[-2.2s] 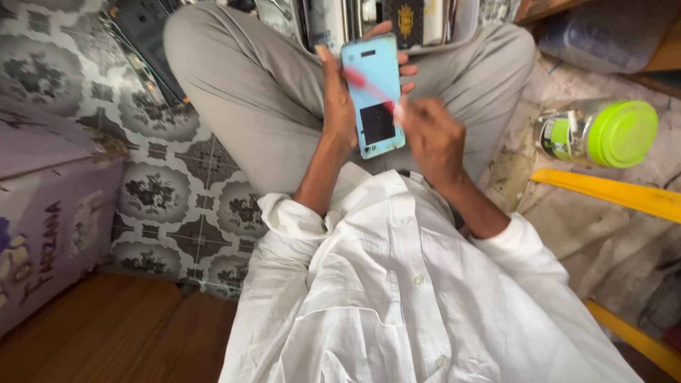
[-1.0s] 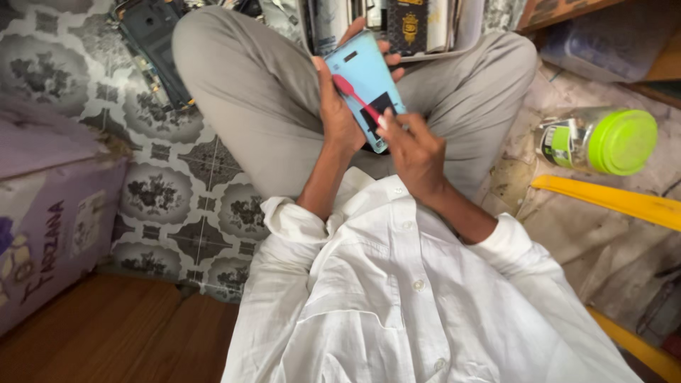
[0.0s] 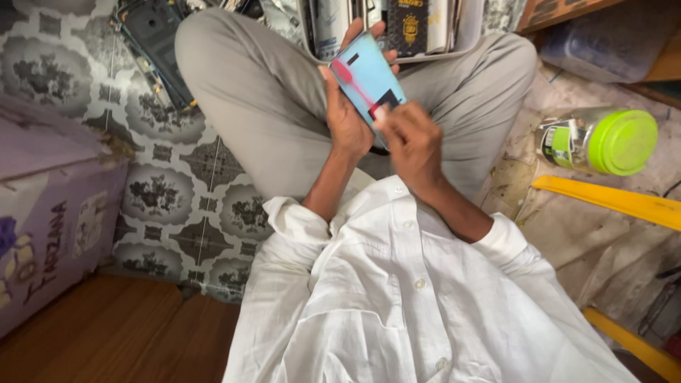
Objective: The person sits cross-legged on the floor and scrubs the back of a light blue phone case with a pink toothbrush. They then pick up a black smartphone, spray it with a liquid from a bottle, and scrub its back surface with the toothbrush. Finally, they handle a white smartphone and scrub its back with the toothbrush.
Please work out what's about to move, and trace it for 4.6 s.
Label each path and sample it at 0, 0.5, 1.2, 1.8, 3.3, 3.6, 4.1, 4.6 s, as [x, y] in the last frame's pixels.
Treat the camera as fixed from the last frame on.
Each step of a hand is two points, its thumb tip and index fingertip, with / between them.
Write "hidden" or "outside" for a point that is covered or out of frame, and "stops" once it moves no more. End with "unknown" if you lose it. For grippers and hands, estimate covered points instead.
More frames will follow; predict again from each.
light blue phone case: [367, 82] [361, 91] [332, 82] [355, 87] [187, 101] stops
pink toothbrush: [365, 97] [385, 84] [400, 115] [382, 156] [423, 114] [428, 116] [432, 109] [469, 59]
dark gray phone back cover: [160, 50] [160, 50] [160, 50] [160, 50] [118, 46] [129, 52] stops
left hand: [322, 65]/[359, 23] [312, 70]/[353, 25] [274, 71]/[312, 17] [293, 64]/[333, 22] [142, 14]/[134, 28] [230, 19]/[224, 20] [317, 2]/outside [378, 36]/[435, 53]
right hand: [378, 116]/[384, 109] [395, 108]/[396, 107] [413, 148]/[409, 147] [397, 169]/[401, 160] [423, 139]/[425, 134] [426, 136]/[423, 131] [435, 130]/[427, 125] [441, 83]/[456, 75]

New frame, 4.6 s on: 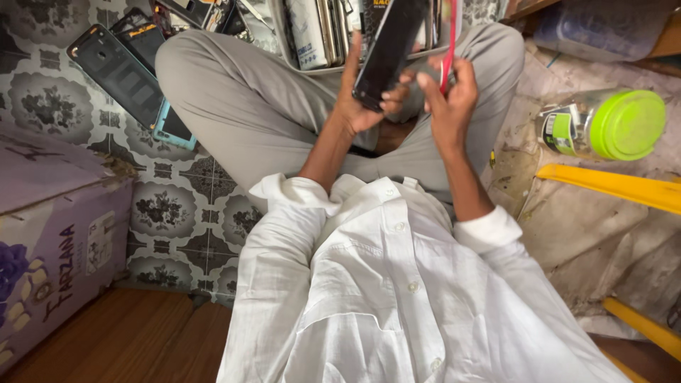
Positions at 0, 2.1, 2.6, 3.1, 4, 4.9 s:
pink toothbrush: [450, 51] [271, 62] [263, 40] [360, 39] [569, 181] [558, 177]
black smartphone: [387, 51] [402, 35] stops
left hand: [355, 37]/[414, 48] [281, 59]/[288, 51] [281, 56]/[289, 48] [358, 69]/[372, 55] [559, 190]/[565, 187] [542, 185]/[553, 182]

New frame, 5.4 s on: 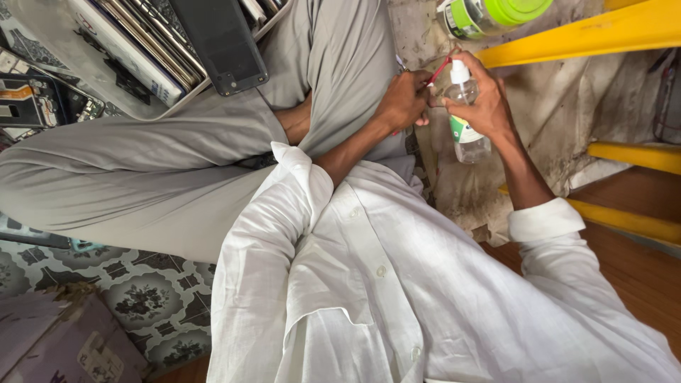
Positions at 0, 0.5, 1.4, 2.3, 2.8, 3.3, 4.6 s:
pink toothbrush: [434, 76] [434, 74] [433, 75] [400, 57] hidden hidden [291, 52]
clear spray bottle: [466, 116] [462, 118] [460, 121] outside hidden hidden hidden
left hand: [424, 91]/[435, 81] [423, 89]/[433, 81] [424, 91]/[434, 87] [393, 79]/[403, 61] [379, 91]/[389, 76] [390, 102]/[398, 91] [193, 68]/[150, 61]
right hand: [445, 102]/[453, 56] [441, 106]/[448, 60] [440, 104]/[452, 56] [338, 32]/outside unknown

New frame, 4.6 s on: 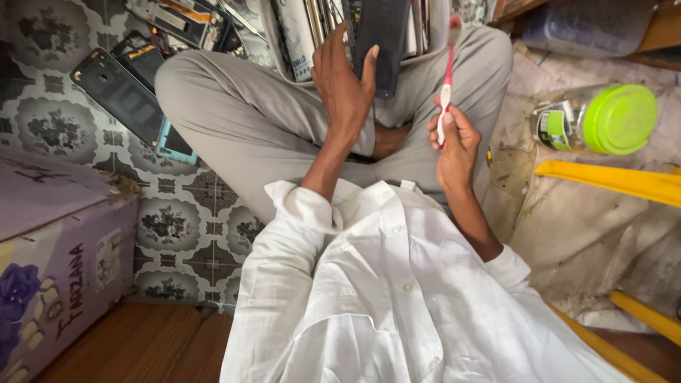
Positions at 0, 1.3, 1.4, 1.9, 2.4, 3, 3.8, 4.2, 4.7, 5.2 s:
pink toothbrush: [448, 80] [392, 99] [393, 93] [374, 111] [396, 97] [402, 113] [384, 95] [399, 72] [407, 60] [380, 96]
black smartphone: [380, 40] [366, 78] [367, 78] [366, 78] [356, 79] [356, 73] [375, 82] [378, 91] [379, 97] [372, 84]
left hand: [376, 51]/[351, 28] [326, 67]/[388, 61] [327, 68]/[388, 61] [328, 71]/[388, 62] [318, 73]/[376, 59] [318, 67]/[373, 52] [339, 63]/[387, 51] [345, 65]/[392, 72] [349, 66]/[397, 74] [336, 64]/[386, 64]
right hand: [446, 116]/[437, 101] [406, 126]/[408, 113] [407, 123]/[408, 107] [402, 129]/[400, 124] [407, 136]/[404, 132] [412, 146]/[411, 142] [411, 107]/[409, 105] [435, 88]/[430, 89] [437, 72]/[433, 65] [404, 114]/[403, 112]

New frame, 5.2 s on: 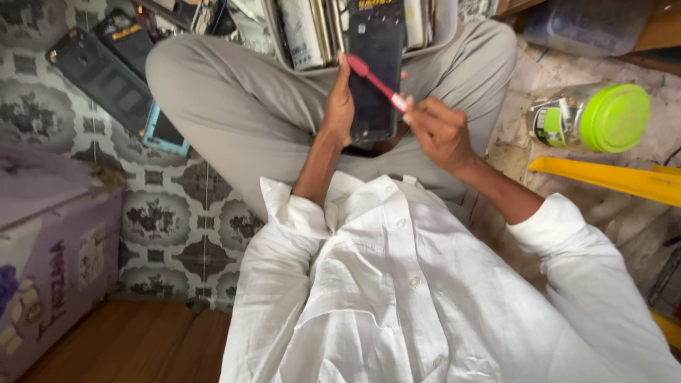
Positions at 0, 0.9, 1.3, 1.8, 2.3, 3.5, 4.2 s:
pink toothbrush: [385, 90] [380, 142] [394, 136] [398, 123] [400, 104] [416, 50] [413, 42]
black smartphone: [375, 78] [350, 58] [339, 64] [333, 65] [355, 70] [370, 83] [380, 95]
left hand: [340, 55]/[391, 57] [304, 48]/[354, 31] [293, 56]/[343, 24] [295, 57]/[342, 22] [317, 63]/[369, 33] [340, 62]/[387, 54] [355, 64]/[403, 68]
right hand: [409, 110]/[408, 107] [403, 159]/[403, 157] [416, 153]/[415, 149] [414, 143]/[415, 129] [417, 132]/[419, 112] [443, 69]/[442, 56] [438, 51]/[445, 37]

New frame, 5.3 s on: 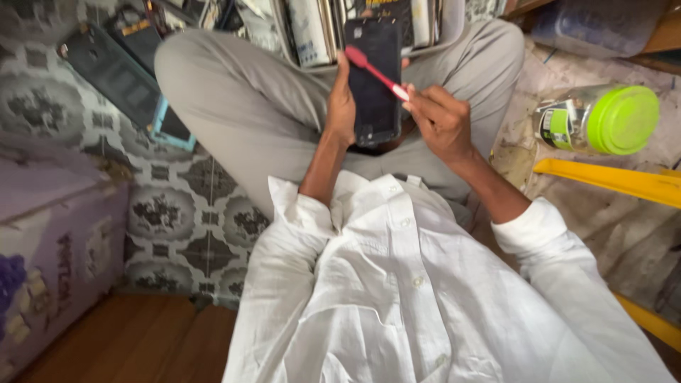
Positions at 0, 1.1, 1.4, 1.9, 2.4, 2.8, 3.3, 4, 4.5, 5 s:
pink toothbrush: [387, 82] [378, 89] [379, 88] [383, 106] [390, 115] [416, 136] [412, 172] [416, 163] [396, 161] [391, 147]
black smartphone: [375, 81] [366, 75] [363, 80] [339, 62] [339, 56] [355, 85] [380, 97] [386, 94] [368, 84] [378, 90]
left hand: [337, 53]/[391, 50] [331, 54]/[373, 37] [324, 55]/[364, 26] [301, 45]/[348, 16] [292, 47]/[348, 16] [317, 69]/[376, 53] [337, 76]/[404, 77] [349, 73]/[413, 81] [330, 69]/[392, 59] [331, 78]/[389, 62]
right hand: [417, 92]/[417, 94] [405, 102]/[405, 97] [395, 106]/[397, 101] [395, 134]/[395, 129] [405, 144]/[406, 133] [433, 162]/[432, 164] [440, 188]/[438, 182] [440, 173]/[438, 165] [413, 186]/[413, 169] [407, 178]/[409, 162]

